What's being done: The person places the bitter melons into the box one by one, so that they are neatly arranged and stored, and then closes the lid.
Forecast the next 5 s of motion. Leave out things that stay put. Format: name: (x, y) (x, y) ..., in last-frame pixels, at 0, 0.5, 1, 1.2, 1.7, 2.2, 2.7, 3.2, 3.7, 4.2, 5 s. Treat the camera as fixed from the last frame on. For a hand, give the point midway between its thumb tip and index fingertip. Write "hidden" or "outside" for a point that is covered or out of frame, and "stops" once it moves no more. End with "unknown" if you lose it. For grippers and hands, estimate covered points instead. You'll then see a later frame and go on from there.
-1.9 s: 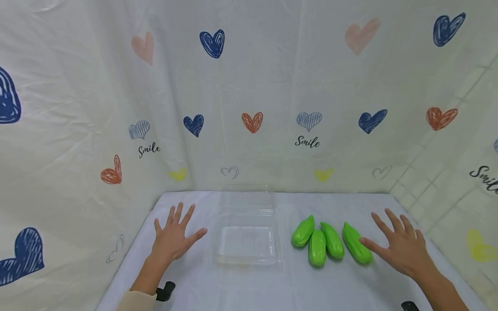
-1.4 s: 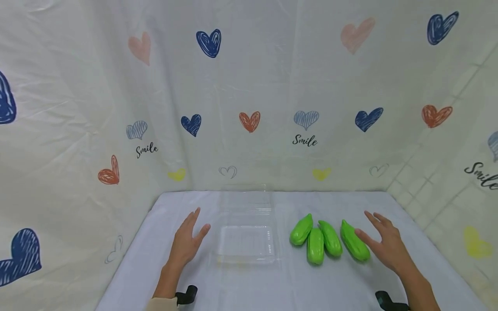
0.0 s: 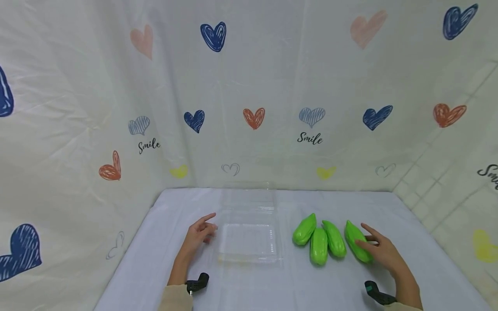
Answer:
green bitter melon: (358, 242) (357, 237) (358, 229) (351, 226) (330, 222) (313, 222) (288, 226) (273, 229) (261, 226) (253, 225) (240, 229)
right hand: (366, 231) (367, 226) (368, 219) (361, 217) (339, 214) (322, 214) (297, 219) (281, 221) (269, 219) (260, 218) (246, 221)

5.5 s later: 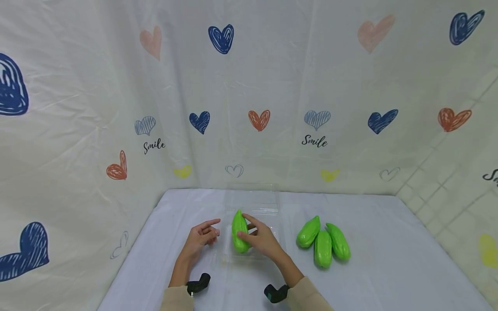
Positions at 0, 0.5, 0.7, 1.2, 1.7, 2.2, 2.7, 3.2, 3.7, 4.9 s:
right hand: (245, 224) (243, 225) (242, 225) (242, 227) (242, 229) (240, 232) (241, 233) (245, 233) (257, 231) (318, 221)

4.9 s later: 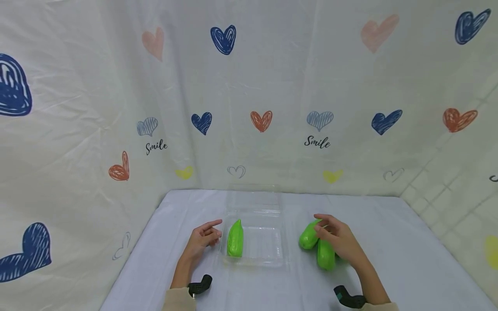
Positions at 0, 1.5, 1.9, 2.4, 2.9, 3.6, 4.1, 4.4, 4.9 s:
right hand: (321, 223) (353, 229) (351, 234) (351, 234) (352, 235) (353, 234) (353, 232) (354, 230) (353, 227)

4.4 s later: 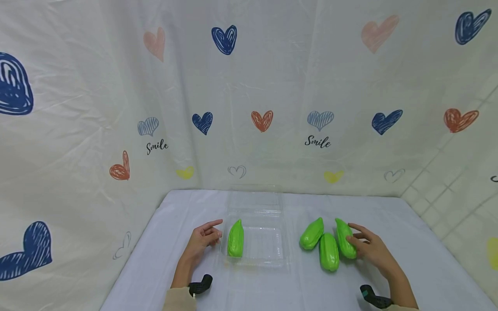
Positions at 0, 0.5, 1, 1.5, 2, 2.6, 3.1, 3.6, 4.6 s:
green bitter melon: (345, 238) (344, 235) (343, 232) (340, 229) (337, 227) (328, 227) (321, 228) (313, 230) (300, 233)
right hand: (354, 230) (353, 227) (353, 224) (351, 221) (348, 219) (339, 219) (331, 220) (323, 223) (310, 226)

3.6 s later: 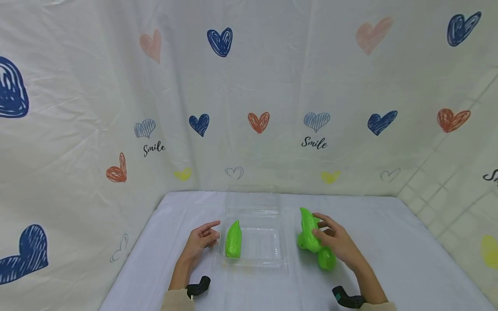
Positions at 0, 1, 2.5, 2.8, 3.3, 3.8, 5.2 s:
green bitter melon: (310, 230) (297, 233) (284, 237) (279, 238) (268, 238) (259, 234) (247, 237)
right hand: (319, 223) (307, 226) (292, 230) (287, 231) (276, 232) (268, 227) (255, 230)

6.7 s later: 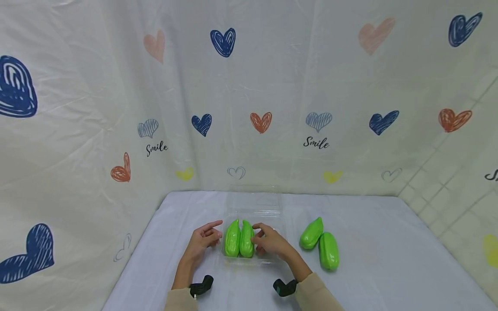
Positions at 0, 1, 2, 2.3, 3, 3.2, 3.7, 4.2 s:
right hand: (257, 235) (262, 230) (314, 221) (325, 220) (340, 226) (341, 229) (337, 236) (336, 239)

